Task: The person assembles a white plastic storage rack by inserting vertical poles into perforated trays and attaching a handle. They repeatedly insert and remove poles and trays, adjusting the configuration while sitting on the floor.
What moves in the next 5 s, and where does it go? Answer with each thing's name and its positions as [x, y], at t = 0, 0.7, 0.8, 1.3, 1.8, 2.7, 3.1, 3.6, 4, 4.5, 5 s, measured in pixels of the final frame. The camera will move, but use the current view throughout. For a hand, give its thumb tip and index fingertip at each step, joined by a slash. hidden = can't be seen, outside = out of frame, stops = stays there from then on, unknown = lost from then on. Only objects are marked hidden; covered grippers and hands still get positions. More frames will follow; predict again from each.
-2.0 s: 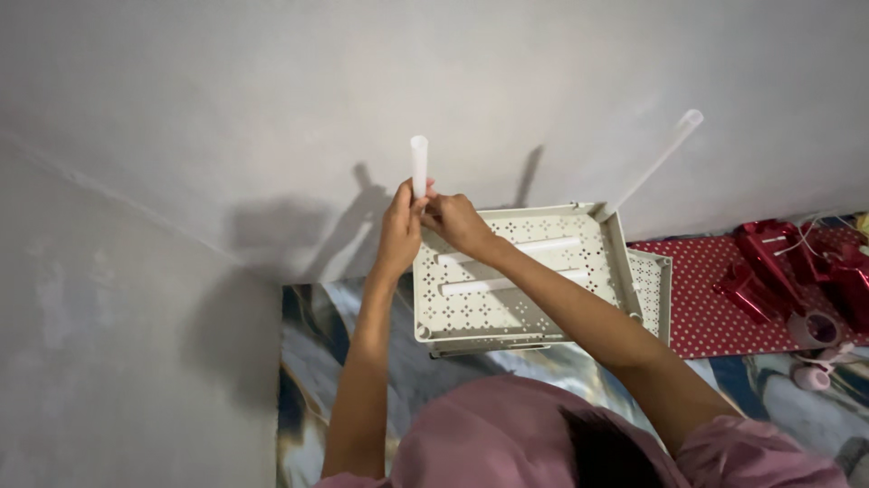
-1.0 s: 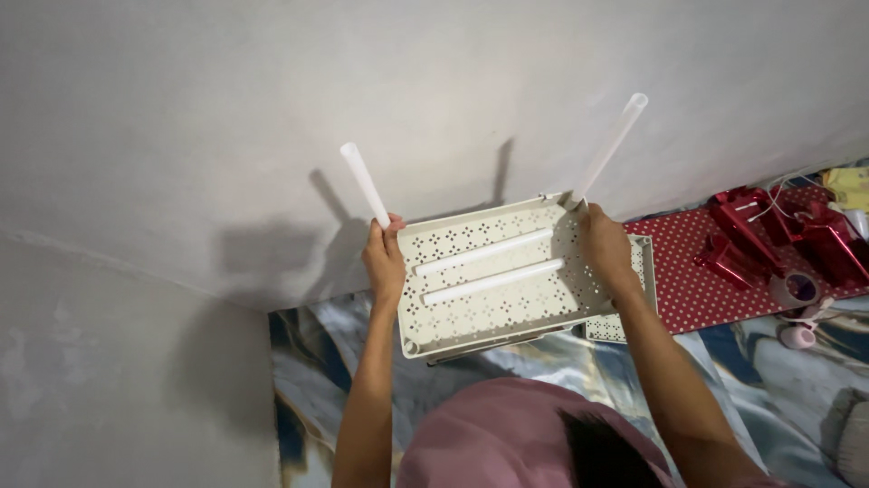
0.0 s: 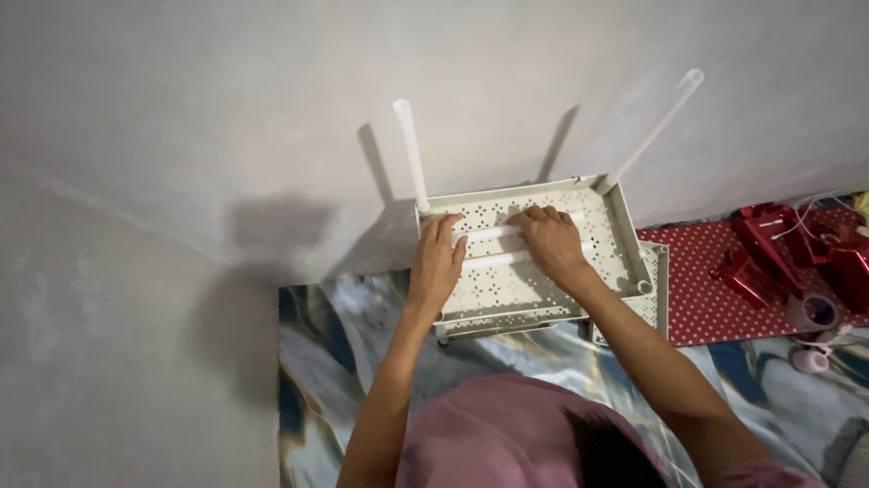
white tiered storage rack: [530, 260] [524, 255] [522, 253] [517, 259] [523, 256] [523, 252] [527, 258] [515, 255] [509, 258] stops
white plastic pole: [513, 229] [431, 241] [421, 244] [413, 271] [427, 297] [422, 295] [425, 304] stops
white plastic pole: [516, 256] [516, 256] [516, 256] [516, 256] [516, 256] [516, 256] [520, 263] [654, 186] [696, 208] [715, 230] [697, 265]
left hand: [466, 234]/[456, 210] [432, 306]/[434, 293] [427, 308]/[427, 295] [427, 320]/[420, 302] [424, 323]/[418, 304] [429, 319]/[424, 303] [507, 354]/[516, 336] [601, 254]/[601, 217] [647, 284]/[651, 279] [644, 290]/[653, 277] [638, 294]/[644, 282]
right hand: [524, 234]/[515, 221] [433, 271]/[436, 251] [427, 274]/[428, 255] [422, 309]/[419, 283] [423, 321]/[419, 301] [432, 322]/[433, 299] [547, 273]/[530, 253] [620, 241]/[624, 222] [661, 252]/[667, 235] [663, 271]/[682, 250] [649, 288]/[663, 270]

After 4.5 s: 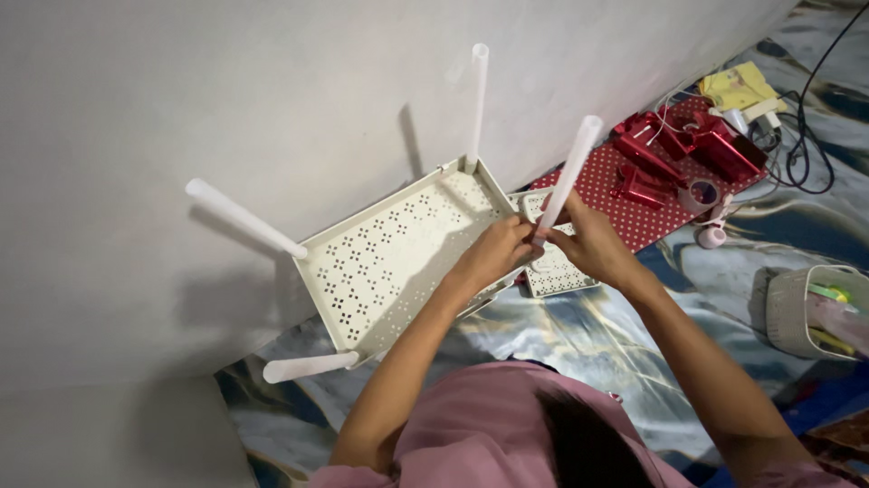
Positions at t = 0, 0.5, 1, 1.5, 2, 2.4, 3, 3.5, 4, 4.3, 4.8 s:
white tiered storage rack: [407, 260] [410, 263] [431, 254] [412, 328] stops
white plastic pole: [566, 180] [564, 217] [594, 194] [530, 248] stops
white perforated tray: [555, 258] [555, 258] [555, 258] [555, 258] [555, 258] [575, 240] [613, 230] [700, 154] [499, 147] [393, 172] [395, 185]
left hand: [535, 251]/[540, 235] [533, 255]/[535, 241] [513, 281]/[528, 249] [529, 288]/[546, 256] [557, 304]/[564, 285] [550, 309]/[557, 290] [577, 299]/[602, 285] [615, 286]/[642, 261] [328, 290]/[289, 230] [247, 316]/[232, 275] [260, 328]/[246, 290]
right hand: [542, 230]/[550, 204] [538, 249]/[542, 228] [554, 231]/[564, 214] [599, 252]/[605, 235] [589, 272]/[587, 276] [581, 273]/[574, 276] [613, 298]/[624, 294] [835, 202]/[821, 230] [672, 133]/[658, 148] [544, 131]/[538, 136] [522, 137]/[528, 139]

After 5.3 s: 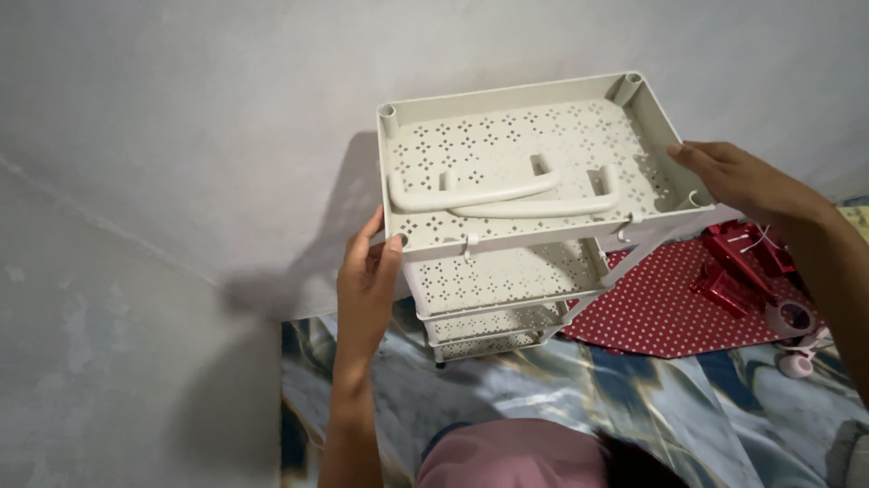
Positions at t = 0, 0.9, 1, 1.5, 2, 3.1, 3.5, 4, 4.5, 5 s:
white tiered storage rack: [505, 287] [505, 287] [505, 287] [505, 287] [505, 287] [505, 287] [505, 287] [505, 287] [474, 312] [467, 325]
white plastic pole: [415, 287] [415, 287] [415, 287] [415, 287] [415, 287] [415, 287] [415, 287] [403, 304] [401, 306] [532, 382]
white perforated tray: [532, 165] [493, 189] [495, 191] [500, 186] [511, 186] [513, 183] [533, 173] [516, 178] [517, 176] [505, 183]
left hand: [396, 242]/[385, 210] [651, 241]/[705, 192] [647, 240]/[693, 193] [653, 239]/[691, 193] [639, 239]/[687, 194] [646, 242]/[686, 193] [456, 283]/[434, 270] [390, 274]/[392, 259] [392, 279]/[393, 270] [374, 298]/[372, 264]
right hand: [675, 150]/[679, 157] [661, 252]/[655, 226] [656, 248]/[652, 221] [653, 241]/[651, 217] [663, 239]/[640, 232] [648, 245]/[672, 203] [557, 235]/[539, 203] [433, 264]/[395, 241] [444, 272]/[397, 247] [453, 287]/[398, 278]

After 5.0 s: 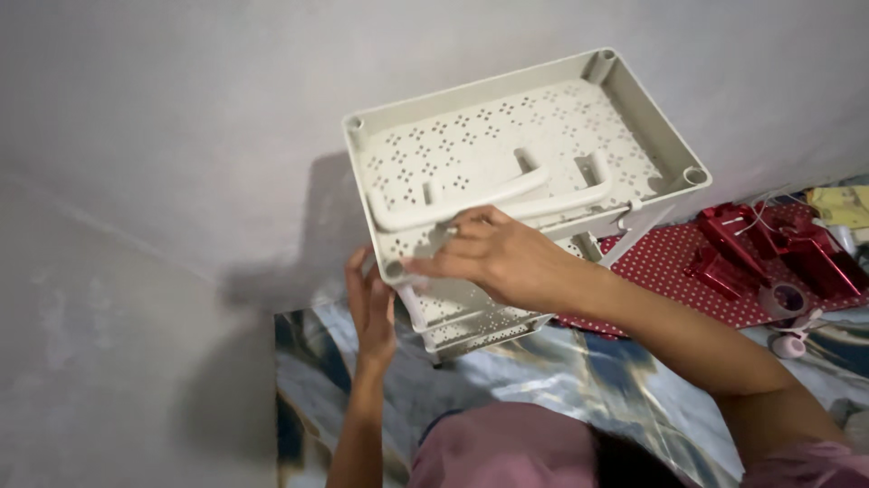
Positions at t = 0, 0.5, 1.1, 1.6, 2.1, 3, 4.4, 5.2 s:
white tiered storage rack: [472, 309] [464, 311] [495, 356] [498, 365] [503, 330] [511, 275] [530, 318] [558, 310]
white perforated tray: [516, 163] [520, 178] [565, 214] [559, 219] [517, 223] [568, 159] [555, 204] [567, 182]
left hand: [376, 281]/[374, 247] [380, 249]/[383, 221] [431, 309]/[442, 289] [427, 317]/[434, 308] [436, 383]/[453, 356] [518, 313]/[511, 302] [411, 306]/[399, 286] [429, 290]/[421, 279]
right hand: [461, 271]/[404, 260] [575, 280]/[528, 298] [548, 276]/[519, 253] [426, 339]/[411, 316] [491, 375]/[405, 380] [723, 318]/[638, 287] [765, 235]/[758, 227] [716, 223]/[680, 210]

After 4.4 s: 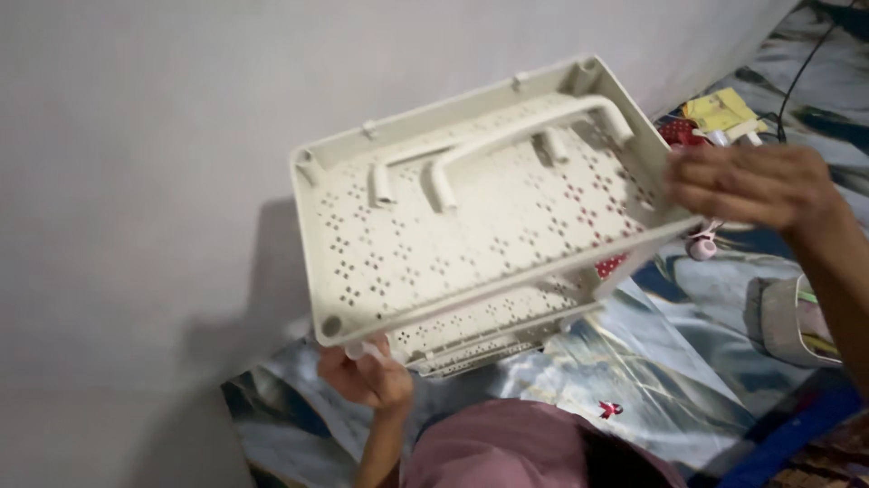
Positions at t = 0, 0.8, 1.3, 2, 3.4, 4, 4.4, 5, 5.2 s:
white tiered storage rack: [489, 325] [517, 316] [517, 303] [490, 328] [506, 285] stops
white perforated tray: [482, 203] [487, 184] [500, 169] [524, 172] [501, 164] [507, 153] [512, 149] [504, 153] [504, 154]
white U-shaped handle: [523, 127] [523, 127] [523, 127] [523, 127] [516, 118] outside outside [681, 5] [687, 4]
left hand: [365, 358]/[346, 341] [378, 339]/[366, 327] [431, 321]/[412, 311] [414, 315]/[400, 295] [445, 315]/[393, 303] [616, 216]/[619, 174] [615, 196]/[638, 150] [606, 202]/[631, 153] [608, 198]/[632, 153]
right hand: [679, 191]/[671, 186] [637, 199]/[602, 195] [607, 215]/[610, 202] [434, 317]/[394, 289] [493, 144]/[468, 104] outside outside [617, 4]/outside [622, 2]/outside

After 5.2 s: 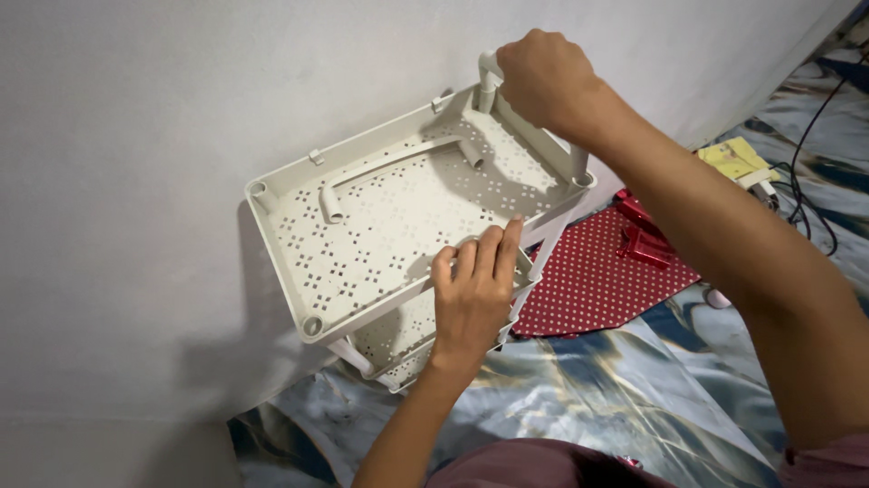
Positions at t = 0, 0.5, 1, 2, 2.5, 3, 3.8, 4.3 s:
white perforated tray: [407, 213] [405, 212] [399, 216] [410, 201] [399, 206] [394, 206] [395, 192] [385, 196]
white U-shaped handle: [540, 88] [552, 99] [543, 111] [495, 114] stops
white U-shaped handle: [394, 159] [394, 159] [394, 159] [383, 150] [329, 144] [314, 142] [268, 230] [264, 231]
left hand: [498, 256]/[511, 216] [495, 254]/[511, 213] [494, 252]/[509, 215] [478, 268]/[483, 217] [328, 312]/[290, 285] [329, 311]/[302, 300] [303, 323]/[278, 306] [300, 323]/[287, 305]
right hand: [519, 78]/[518, 75] [520, 90]/[511, 52] [522, 102]/[510, 55] [370, 172]/[364, 149] [293, 160]/[257, 133] [294, 150]/[232, 125] [233, 206]/[228, 184] [242, 216]/[197, 149]

